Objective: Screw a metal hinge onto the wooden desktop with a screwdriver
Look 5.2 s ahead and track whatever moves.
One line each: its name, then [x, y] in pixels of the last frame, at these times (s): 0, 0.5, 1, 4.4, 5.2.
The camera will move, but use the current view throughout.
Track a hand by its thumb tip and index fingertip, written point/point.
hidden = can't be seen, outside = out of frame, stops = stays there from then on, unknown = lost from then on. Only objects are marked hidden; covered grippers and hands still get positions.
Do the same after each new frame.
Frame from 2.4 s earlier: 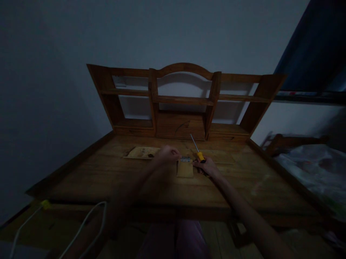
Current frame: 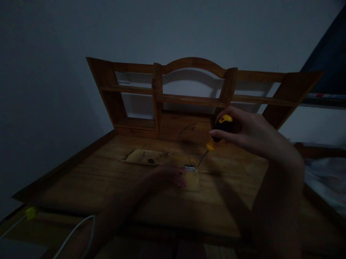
yellow and black screwdriver: [211, 145] [204, 147] [203, 151] stops
right hand: [212, 132]/[219, 125] [201, 139]/[208, 132] [198, 142]/[206, 135] stops

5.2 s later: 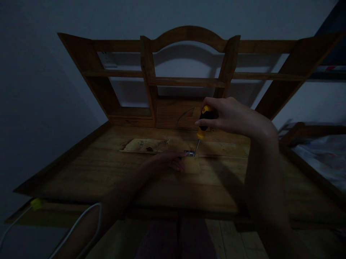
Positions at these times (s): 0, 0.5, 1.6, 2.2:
right hand: [197, 124]/[205, 117] [196, 124]/[202, 117] [193, 123]/[199, 115] [192, 120]/[190, 115]

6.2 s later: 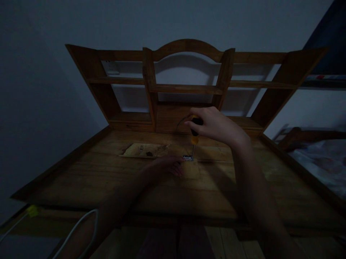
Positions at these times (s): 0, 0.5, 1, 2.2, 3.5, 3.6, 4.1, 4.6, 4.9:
right hand: [188, 123]/[187, 121] [187, 123]/[186, 122] [189, 124]/[185, 123] [188, 123]/[189, 123] [189, 117]/[194, 120] [192, 118]/[193, 123] [192, 120]/[192, 122] stops

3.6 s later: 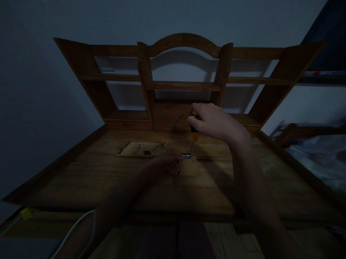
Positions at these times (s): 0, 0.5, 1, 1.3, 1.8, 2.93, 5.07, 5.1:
left hand: [187, 156]/[182, 165] [188, 157]/[181, 165] [187, 157]/[181, 165] [187, 156]/[182, 165] [187, 155]/[182, 164] [187, 160]/[176, 162] unknown
right hand: [190, 116]/[191, 120] [189, 117]/[190, 120] [187, 120]/[188, 120] [187, 119]/[189, 117] [188, 119]/[193, 117] [195, 119]/[192, 114] [185, 123]/[180, 115] [186, 123]/[180, 115]

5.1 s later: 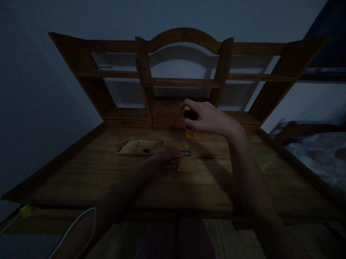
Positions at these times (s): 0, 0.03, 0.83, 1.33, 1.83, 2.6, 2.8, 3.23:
right hand: [185, 120]/[180, 112] [186, 120]/[180, 112] [181, 123]/[182, 119] [183, 119]/[184, 117] [184, 116]/[186, 114] [187, 115]/[186, 115] [185, 114]/[187, 114] [189, 117]/[188, 112]

